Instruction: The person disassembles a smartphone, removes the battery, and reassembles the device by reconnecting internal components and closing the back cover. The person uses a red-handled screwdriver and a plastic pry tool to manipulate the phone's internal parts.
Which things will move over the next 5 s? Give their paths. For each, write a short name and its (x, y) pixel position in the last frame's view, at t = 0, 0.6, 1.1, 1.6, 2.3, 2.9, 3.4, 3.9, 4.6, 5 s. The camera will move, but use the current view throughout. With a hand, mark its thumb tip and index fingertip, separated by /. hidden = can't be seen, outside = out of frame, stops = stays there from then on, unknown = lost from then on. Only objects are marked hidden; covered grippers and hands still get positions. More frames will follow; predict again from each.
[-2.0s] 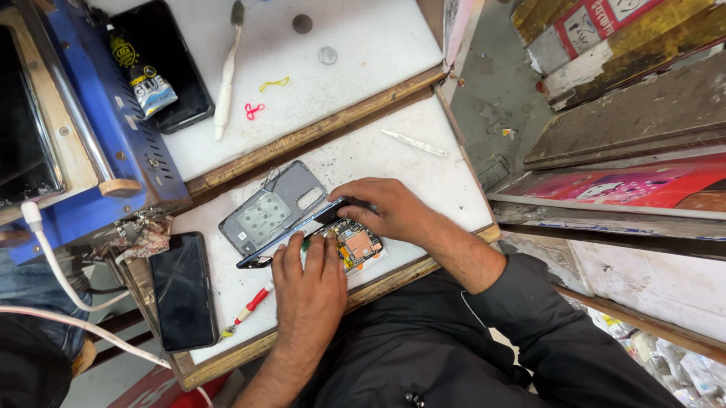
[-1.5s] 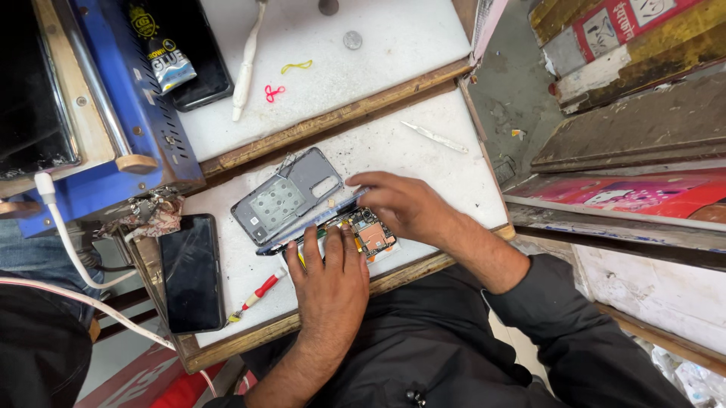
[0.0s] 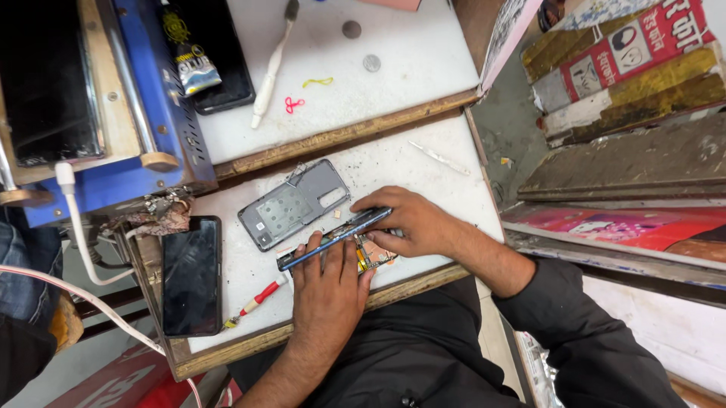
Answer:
dark phone mid-frame: (335, 238) (330, 240) (332, 245) (329, 239) (318, 219) (315, 219) stops
right hand: (374, 240)/(365, 232) (372, 239)/(364, 230) (369, 244)/(354, 227) (376, 238)/(360, 234) (361, 234)/(356, 226) stops

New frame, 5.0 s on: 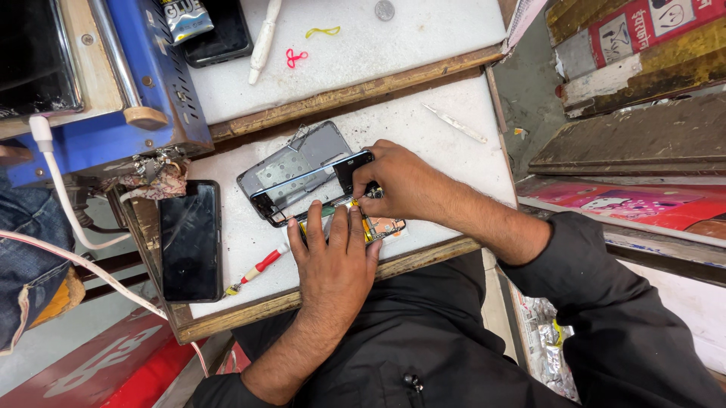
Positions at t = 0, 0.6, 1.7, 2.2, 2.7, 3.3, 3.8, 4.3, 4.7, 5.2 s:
left hand: (379, 245)/(353, 211) (377, 245)/(352, 211) (371, 249)/(351, 210) (372, 250)/(352, 210) (371, 246)/(351, 209) (371, 247)/(352, 210) (369, 247)/(352, 210) (370, 248)/(353, 209) (368, 249)/(348, 206) (282, 198)/(262, 167)
right hand: (364, 206)/(363, 196) (372, 190)/(359, 177) (379, 234)/(363, 205) (377, 232)/(364, 206) (375, 238)/(362, 206) (379, 236)/(364, 204) stops

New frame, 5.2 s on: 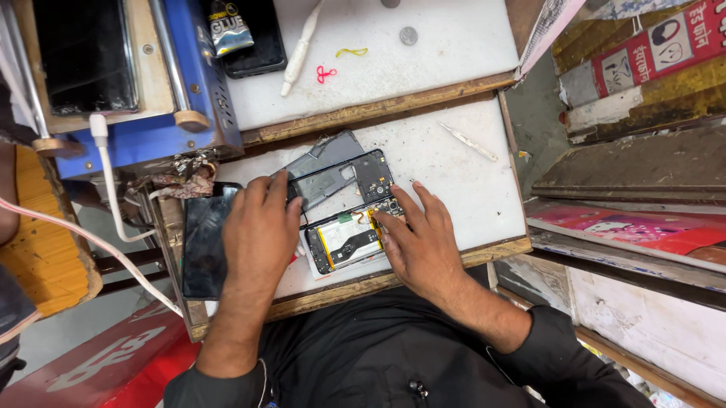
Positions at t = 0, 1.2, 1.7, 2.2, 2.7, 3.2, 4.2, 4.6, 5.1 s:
opened smartphone with exposed battery and loose screen: (354, 236) (358, 231) (347, 239) (347, 243) (356, 242) (359, 238) (383, 226) (372, 230) (365, 243)
dark phone mid-frame: (337, 187) (358, 228) (350, 238) (356, 243) (360, 240) (362, 238) (384, 223) (372, 226) (365, 239)
left hand: (298, 203)/(281, 173) (321, 281)/(329, 259) (283, 268)/(284, 244) (277, 261)/(273, 232) (337, 282)/(335, 225) (341, 285)/(322, 223) (376, 216)/(373, 190) (365, 209)/(367, 201) (349, 208)/(359, 215)
right hand: (388, 239)/(378, 213) (430, 228)/(419, 193) (394, 258)/(360, 205) (394, 270)/(363, 214) (405, 259)/(372, 201) (398, 253)/(383, 197) (395, 242)/(420, 190) (409, 211)/(419, 169) (395, 202)/(377, 188)

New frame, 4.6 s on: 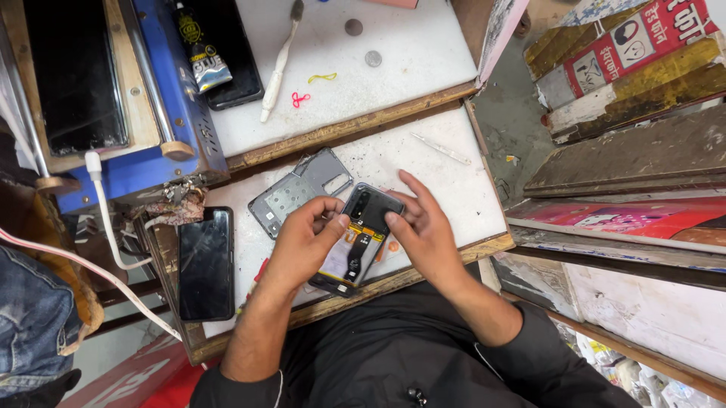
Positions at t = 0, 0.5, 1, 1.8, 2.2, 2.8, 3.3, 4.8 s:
opened smartphone with exposed battery and loose screen: (356, 239) (351, 252) (358, 253) (361, 233) (349, 233) (340, 240) (336, 244) (335, 250)
dark phone mid-frame: (357, 237) (350, 250) (357, 251) (365, 233) (353, 233) (342, 234) (338, 236) (337, 243)
left hand: (348, 220)/(350, 213) (333, 221)/(344, 227) (336, 232)/(350, 231) (374, 280)/(349, 215) (364, 285)/(334, 217) (351, 249)/(310, 240) (347, 253)/(310, 244) (351, 255)/(309, 249)
right hand: (388, 218)/(395, 180) (375, 211)/(359, 201) (386, 204)/(364, 202) (352, 253)/(348, 175) (349, 272)/(331, 186) (356, 247)/(347, 223) (362, 245)/(352, 221) (357, 251)/(347, 230)

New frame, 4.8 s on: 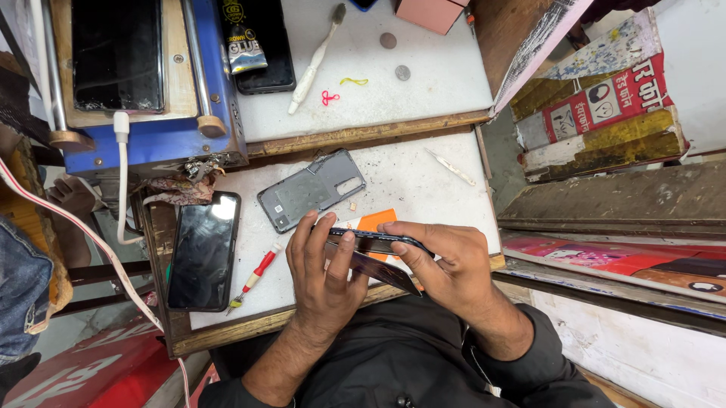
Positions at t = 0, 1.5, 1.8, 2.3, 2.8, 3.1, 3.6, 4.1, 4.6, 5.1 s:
opened smartphone with exposed battery and loose screen: (370, 243) (355, 290) (365, 294) (376, 280) (385, 264) (380, 253) (390, 227) (387, 229) (384, 223) (373, 226)
dark phone mid-frame: (372, 236) (355, 288) (365, 292) (377, 278) (385, 262) (380, 251) (390, 227) (382, 226) (381, 207) (369, 226)
left hand: (373, 252)/(351, 237) (328, 332)/(398, 290) (337, 335)/(403, 293) (335, 295)/(406, 281) (359, 264)/(422, 263) (351, 240)/(401, 254) (374, 271)/(368, 244) (366, 275)/(363, 232) (378, 205)/(372, 185) (371, 197)/(365, 191)
right hand: (395, 245)/(388, 224) (388, 231)/(370, 225) (391, 239)/(378, 234) (423, 211)/(377, 216) (431, 195)/(389, 170) (423, 199)/(389, 168) (409, 199)/(403, 173) (382, 230)/(396, 168) (368, 232)/(387, 179) (360, 234)/(378, 180)

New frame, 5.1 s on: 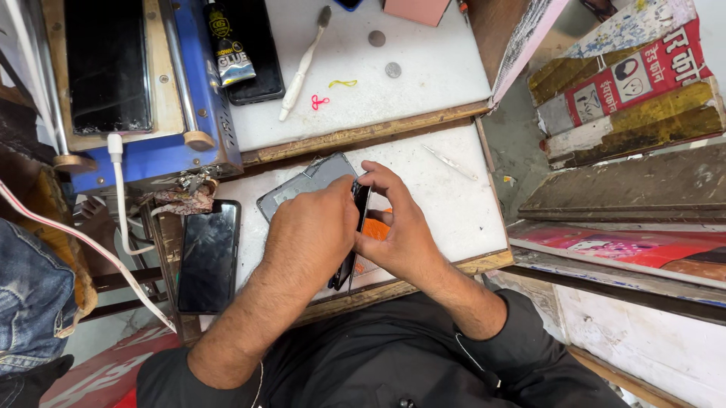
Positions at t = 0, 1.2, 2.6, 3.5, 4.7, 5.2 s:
dark phone mid-frame: (352, 227) (345, 238) (355, 206) (343, 215) (358, 231) (347, 222)
left hand: (350, 198)/(347, 191) (345, 194)/(348, 177) (358, 216)/(366, 182) (341, 246)/(332, 204) (359, 262)/(360, 250) (344, 256)/(347, 240)
right hand: (345, 235)/(360, 179) (354, 237)/(359, 173) (368, 231)/(368, 172) (346, 233)/(358, 168) (385, 216)/(373, 202) (391, 212)/(379, 196)

